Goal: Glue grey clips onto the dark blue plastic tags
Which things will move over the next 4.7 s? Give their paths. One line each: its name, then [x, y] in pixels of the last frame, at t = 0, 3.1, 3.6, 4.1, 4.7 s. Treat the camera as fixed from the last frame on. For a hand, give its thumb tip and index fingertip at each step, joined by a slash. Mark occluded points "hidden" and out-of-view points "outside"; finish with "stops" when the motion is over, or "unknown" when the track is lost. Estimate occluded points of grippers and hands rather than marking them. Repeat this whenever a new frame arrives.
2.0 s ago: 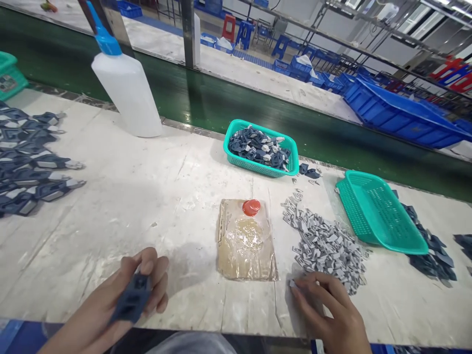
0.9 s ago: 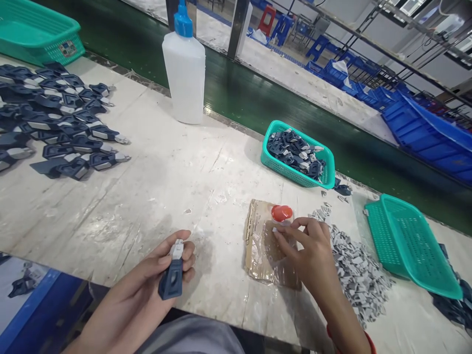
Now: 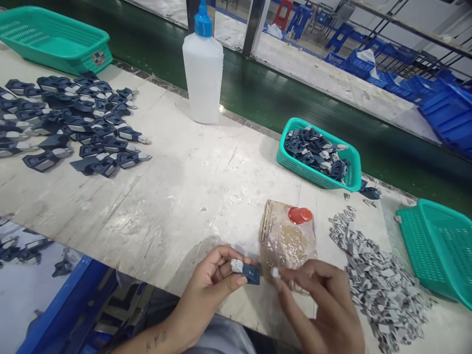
green plastic basket: [445, 251] outside outside outside outside
right hand: [285, 279]/[288, 268] outside/[462, 255] unknown

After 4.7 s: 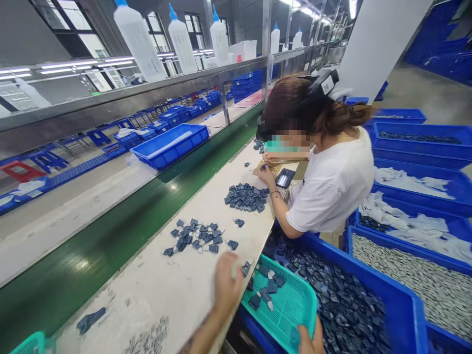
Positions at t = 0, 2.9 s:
bunch of dark blue tags: [203, 241] [271, 290]
left hand: [240, 266]/[238, 257] [245, 256]/[239, 249]
right hand: [303, 318]/[312, 309] [310, 319]/[321, 318]

